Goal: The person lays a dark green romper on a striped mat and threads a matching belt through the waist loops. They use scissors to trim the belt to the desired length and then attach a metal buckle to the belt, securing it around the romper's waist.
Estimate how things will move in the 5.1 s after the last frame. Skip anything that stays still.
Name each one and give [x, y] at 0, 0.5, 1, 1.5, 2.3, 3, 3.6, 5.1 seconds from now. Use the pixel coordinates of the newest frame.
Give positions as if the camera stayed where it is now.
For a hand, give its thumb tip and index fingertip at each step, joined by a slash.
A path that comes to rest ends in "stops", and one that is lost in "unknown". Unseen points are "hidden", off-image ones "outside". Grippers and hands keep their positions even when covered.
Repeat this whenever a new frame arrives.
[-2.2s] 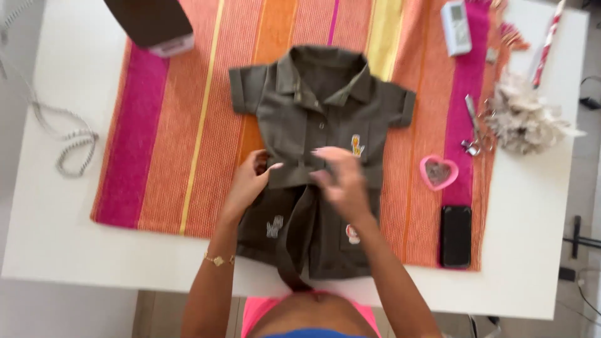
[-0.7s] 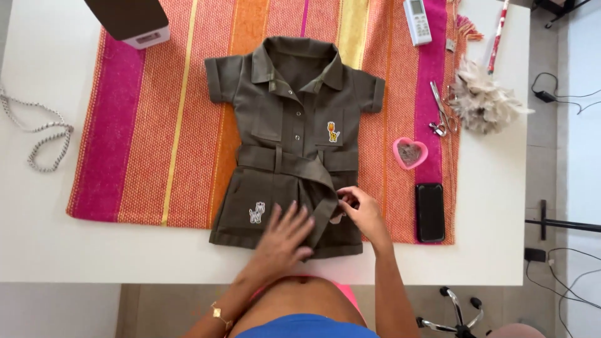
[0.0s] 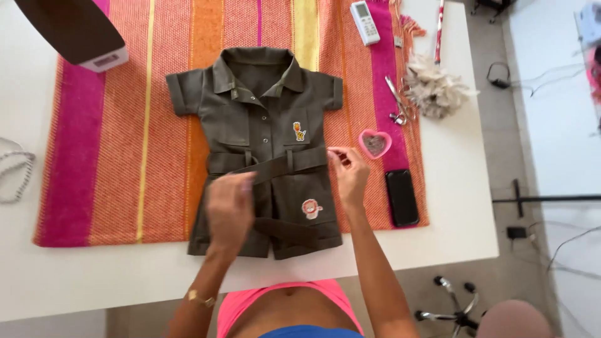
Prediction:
dark green fabric belt: [270, 169] [266, 169] [269, 165] [258, 170] [263, 168] [265, 162] stops
silver scissors: [397, 101] [397, 101] [397, 101] [397, 101] [397, 101] [394, 95] [388, 135] [376, 179]
small metal clasp: [398, 118] [398, 118] [398, 118] [398, 118] [398, 118] [398, 118] [387, 155] [362, 199]
left hand: [250, 186]/[256, 174] [321, 186]/[307, 157] [247, 178]/[230, 158] [228, 180]/[221, 179] [248, 176]/[246, 181] [242, 172]/[240, 179] [259, 173]/[254, 177] [255, 173]/[246, 166]
right hand: [323, 154]/[326, 152] [318, 150]/[322, 152] [360, 163]/[364, 155] [302, 183]/[306, 166] [253, 197]/[259, 194] [405, 115]/[400, 102] [376, 131]/[392, 128] [370, 198]/[376, 177]

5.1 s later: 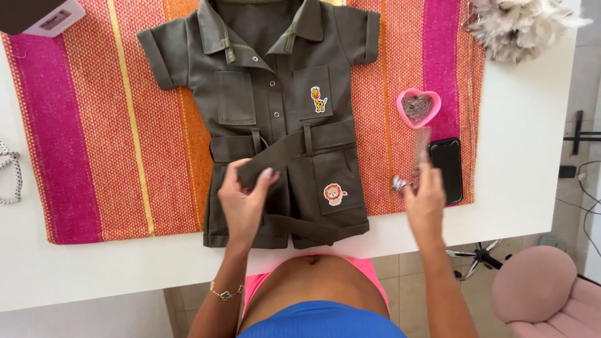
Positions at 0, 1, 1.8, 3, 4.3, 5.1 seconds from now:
dark green fabric belt: [277, 154] [281, 155] [287, 160] [279, 160] [279, 132] [278, 134]
silver scissors: [420, 164] [398, 163] stops
left hand: [269, 170]/[257, 160] [256, 162]/[255, 156] [307, 190]/[311, 184] [206, 168]/[189, 153] [259, 133]/[256, 145] [319, 131]/[317, 127]
right hand: [409, 182]/[419, 159] [308, 156]/[318, 159] [370, 151]/[375, 143] [359, 209]/[346, 194] [354, 130]/[354, 124] [347, 138]/[344, 123]

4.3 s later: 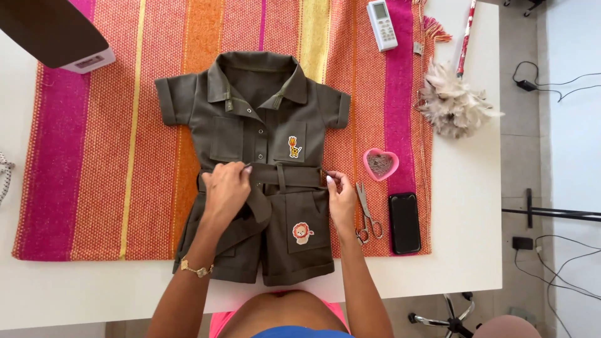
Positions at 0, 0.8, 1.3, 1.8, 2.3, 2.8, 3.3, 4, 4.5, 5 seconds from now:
dark green romper: [260, 167] [260, 167] [258, 168] [261, 172] [261, 171] [260, 169] [260, 169] [262, 159] [266, 147] [267, 153]
dark green fabric belt: [263, 175] [262, 175] [267, 176] [259, 182] [266, 181] [264, 180] [268, 186] [265, 170] stops
left hand: [246, 171]/[241, 181] [297, 172]/[297, 169] [297, 169]/[297, 163] [215, 146]/[207, 139] [195, 159]/[195, 162] [294, 177]/[281, 159] [253, 183]/[241, 184] [202, 104]/[198, 96] [224, 141]/[218, 133] [213, 153]/[202, 144]
right hand: [329, 177]/[329, 172] [322, 183]/[321, 170] [307, 179]/[304, 165] [314, 174]/[311, 175] [337, 176]/[336, 181] [326, 176]/[331, 175] [335, 181]/[336, 166] [340, 90]/[348, 89] [290, 124]/[299, 99] [294, 127]/[300, 101]

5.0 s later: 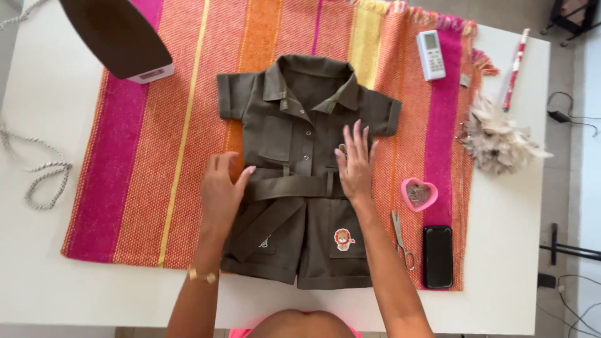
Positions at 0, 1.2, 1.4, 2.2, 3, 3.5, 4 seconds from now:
dark green fabric belt: [299, 186] [303, 195] [303, 191] [303, 191] [303, 191] [297, 189] [307, 208]
feather duster: [498, 137] [498, 137] [498, 137] [498, 137] [451, 145] [504, 151] [536, 182]
metal D-ring buckle: hidden hidden hidden hidden [463, 151] [540, 177] hidden
left hand: [254, 171]/[244, 162] [228, 267]/[214, 236] [227, 263]/[210, 239] [308, 215]/[307, 187] [272, 231]/[253, 220] [259, 246]/[254, 239] [288, 249]/[273, 262]
right hand: [335, 152]/[343, 128] [368, 278]/[378, 258] [368, 276]/[379, 258] [458, 146]/[461, 140] [467, 149]/[470, 148] [540, 176]/[541, 174] [532, 219]/[517, 205]

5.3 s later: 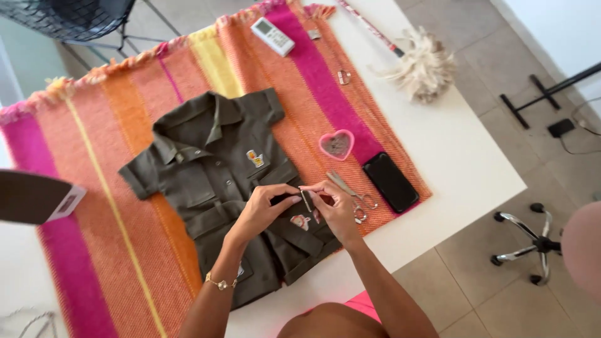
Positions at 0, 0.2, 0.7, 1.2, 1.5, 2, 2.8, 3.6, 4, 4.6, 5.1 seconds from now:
dark green fabric belt: [268, 202] [258, 205] [257, 211] [256, 215] [251, 215] [235, 217] [233, 219] [233, 210] [230, 208] [225, 209] [226, 216]
metal D-ring buckle: [305, 199] [294, 203] [286, 206] [293, 216] [288, 220] [257, 225] [212, 232] stops
metal D-ring buckle: [344, 77] [344, 77] [344, 77] [344, 77] [344, 77] [344, 77] [344, 77] [344, 77] [342, 77] [275, 229] [266, 239]
left hand: [299, 199]/[302, 195] [288, 202]/[291, 197] [283, 210]/[281, 206] [304, 238]/[292, 203] [296, 236]/[286, 206] [283, 241]/[278, 216] [176, 252]/[194, 228] [225, 247]/[225, 229] [218, 262]/[210, 263] [253, 243]/[250, 237] [260, 250]/[260, 244]
right hand: [309, 193]/[304, 188] [295, 205]/[295, 196] [288, 218]/[288, 214] [293, 219]/[290, 218] [288, 220]/[287, 218] [278, 230]/[278, 226] [289, 241]/[294, 213] [278, 181]/[272, 172] [342, 75]/[348, 69] [278, 228]/[279, 224] [268, 242]/[276, 246]

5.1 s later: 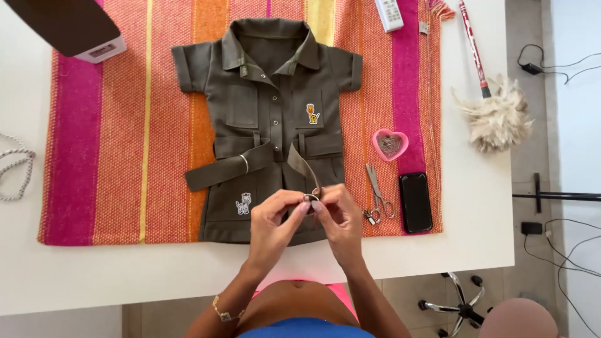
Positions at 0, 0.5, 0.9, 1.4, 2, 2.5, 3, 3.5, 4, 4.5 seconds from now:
dark green fabric belt: [286, 158] [276, 158] [273, 158] [272, 169] [273, 162] [270, 162] [278, 154] [291, 152] [294, 142] [287, 141]
metal D-ring buckle: [244, 163] [244, 163] [244, 163] [244, 163] [244, 163] [244, 165] [271, 154] [295, 145] [298, 136] [271, 146]
metal D-ring buckle: [312, 199] [298, 192] [277, 196] [303, 156] [300, 151] [288, 154] [295, 162] [295, 158] stops
left hand: [307, 206]/[309, 201] [291, 202]/[291, 197] [283, 206]/[276, 208] [233, 189]/[243, 196] [235, 189]/[230, 184] [248, 175]/[237, 181] [276, 157]/[287, 156] [286, 162]/[294, 147] [295, 152]/[297, 132] [280, 160]/[272, 134]
right hand: [316, 202]/[319, 209] [299, 200]/[302, 204] [280, 203]/[283, 208] [307, 153]/[311, 160] [299, 157]/[306, 158] [289, 161]/[295, 161] [292, 162]/[296, 161] [296, 159]/[298, 156] [320, 135]/[315, 153] [318, 138]/[315, 153]

